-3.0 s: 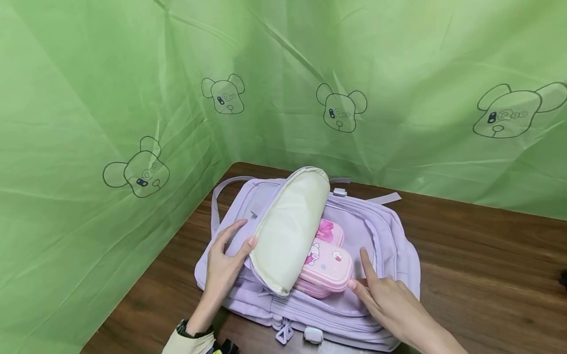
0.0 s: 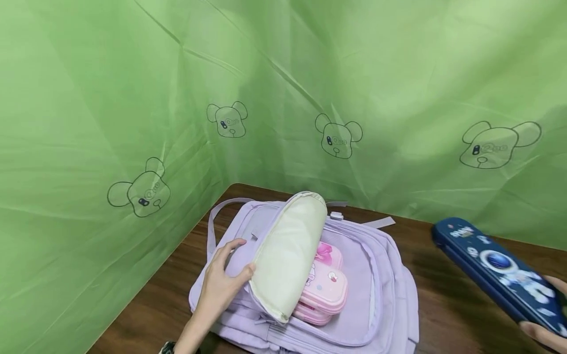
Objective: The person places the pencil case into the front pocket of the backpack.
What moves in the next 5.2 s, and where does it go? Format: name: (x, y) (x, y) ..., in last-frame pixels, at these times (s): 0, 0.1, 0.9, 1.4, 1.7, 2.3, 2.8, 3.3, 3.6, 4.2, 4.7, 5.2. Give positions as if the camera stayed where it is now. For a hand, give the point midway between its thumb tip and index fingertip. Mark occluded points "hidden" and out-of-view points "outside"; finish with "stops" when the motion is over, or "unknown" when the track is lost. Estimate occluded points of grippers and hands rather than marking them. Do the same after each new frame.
blue astronaut pencil case: hidden hidden (383, 263) (379, 254) (374, 254) (366, 250) (356, 249) (354, 249) (351, 249) (348, 248) (345, 246) (340, 244)

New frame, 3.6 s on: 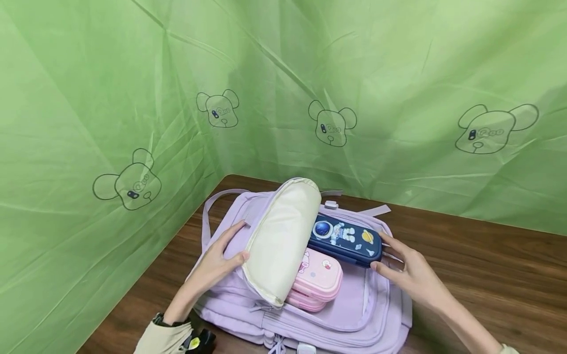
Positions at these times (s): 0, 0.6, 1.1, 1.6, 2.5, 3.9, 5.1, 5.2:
blue astronaut pencil case: (342, 239) (340, 238) (338, 234) (331, 231) (324, 228) (338, 237) stops
right hand: (375, 251) (365, 248) (355, 245) (348, 242) (341, 238) (385, 274) unknown

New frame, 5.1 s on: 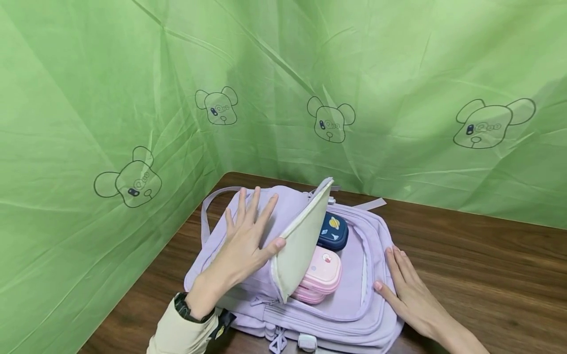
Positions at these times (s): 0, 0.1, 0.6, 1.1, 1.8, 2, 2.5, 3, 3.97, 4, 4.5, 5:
left hand: (277, 218) (280, 219) (292, 224) (300, 229) (312, 237) (313, 238) (321, 243) unknown

